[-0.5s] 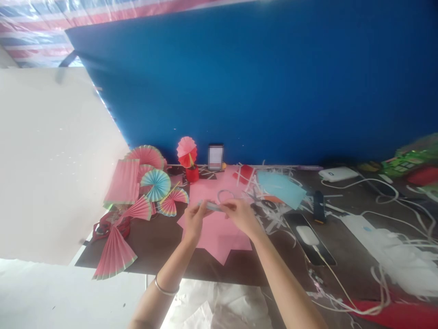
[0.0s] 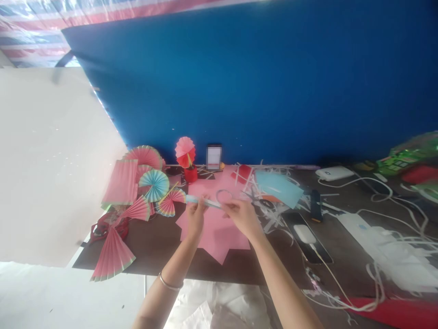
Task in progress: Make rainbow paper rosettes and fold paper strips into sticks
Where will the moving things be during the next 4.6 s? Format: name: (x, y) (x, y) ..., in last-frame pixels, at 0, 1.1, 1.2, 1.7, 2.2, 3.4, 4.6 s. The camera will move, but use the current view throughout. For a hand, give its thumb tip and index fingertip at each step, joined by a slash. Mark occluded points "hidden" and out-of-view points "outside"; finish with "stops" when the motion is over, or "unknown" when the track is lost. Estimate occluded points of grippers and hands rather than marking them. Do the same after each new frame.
left hand: (205, 197)/(209, 195) (206, 199)/(208, 194) (212, 201)/(214, 197) (210, 199)/(215, 198) (200, 194)/(203, 192) (202, 198)/(205, 201) (206, 205)/(212, 208)
right hand: (221, 205)/(219, 207) (222, 204)/(221, 208) (222, 204)/(221, 208) (223, 204)/(224, 206) (224, 203)/(223, 210) (223, 204)/(222, 208) (210, 207)/(208, 208)

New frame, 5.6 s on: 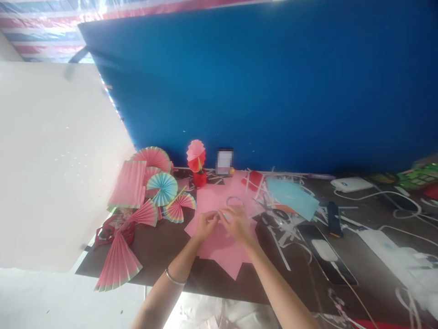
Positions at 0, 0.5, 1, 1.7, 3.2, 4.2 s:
light blue folded paper strip: (220, 216) (219, 212) (219, 203) (221, 214) (212, 212) (214, 211)
white tape backing strip: (222, 213) (226, 209) (264, 207) hidden hidden hidden
left hand: (219, 214)/(222, 221) (217, 212)/(222, 217) (202, 202)/(205, 204) (214, 210)/(217, 213) (214, 209)/(214, 216) (212, 206)/(215, 209)
right hand: (221, 213)/(218, 213) (230, 208)/(227, 210) (280, 208)/(277, 208) (235, 211)/(230, 211) (219, 217)/(214, 215) (221, 210)/(220, 214)

